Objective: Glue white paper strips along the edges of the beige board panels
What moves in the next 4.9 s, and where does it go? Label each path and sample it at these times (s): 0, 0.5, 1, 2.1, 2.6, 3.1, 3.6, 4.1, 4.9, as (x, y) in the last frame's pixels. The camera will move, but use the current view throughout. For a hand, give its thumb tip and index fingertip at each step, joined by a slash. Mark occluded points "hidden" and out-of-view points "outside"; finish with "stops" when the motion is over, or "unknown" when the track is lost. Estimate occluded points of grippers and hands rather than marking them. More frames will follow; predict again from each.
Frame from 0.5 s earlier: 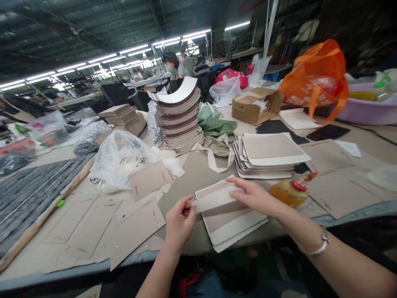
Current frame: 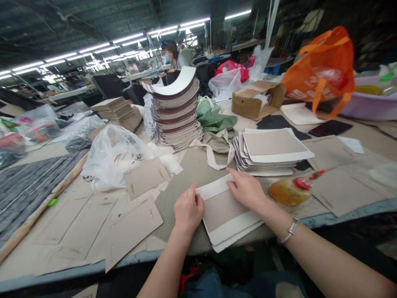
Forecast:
amber glue bottle with red nozzle: (290, 191) (290, 191) (290, 191) (290, 191) (290, 191) (290, 191) (290, 191) (287, 187) (292, 181)
beige board panel with white edges: (275, 145) (275, 145) (275, 145) (275, 145) (275, 145) (275, 145) (275, 145) (281, 144) (230, 203)
left hand: (196, 196)/(196, 185) (207, 213)/(211, 211) (214, 222)/(218, 218) (216, 215)/(207, 197) (216, 215)/(208, 197) (213, 214)/(207, 196) (237, 166)/(231, 168) (256, 154)/(243, 146) (213, 230)/(203, 213)
right hand: (230, 180)/(228, 169) (223, 195)/(217, 182) (215, 208)/(210, 192) (220, 204)/(223, 184) (221, 203)/(224, 184) (245, 201)/(237, 182) (316, 193)/(294, 167) (286, 198)/(285, 183) (301, 174)/(289, 171)

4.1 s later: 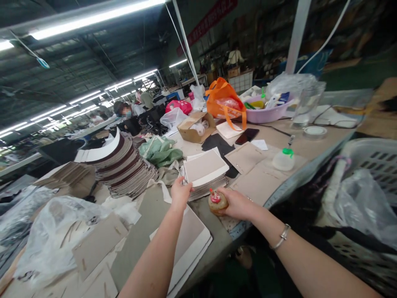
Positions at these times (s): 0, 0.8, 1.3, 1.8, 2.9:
amber glue bottle with red nozzle: (218, 203) (209, 200) (192, 226) (165, 242) (182, 227)
beige board panel with white edges: (205, 167) (172, 241) (166, 248) stops
left hand: (191, 182)/(183, 177) (163, 279)/(159, 261) (151, 285)/(150, 268) (160, 286)/(160, 267) (161, 284)/(161, 264)
right hand: (219, 213)/(216, 199) (211, 194)/(208, 192) (189, 216)/(193, 209) (168, 236)/(164, 234) (183, 224)/(180, 222)

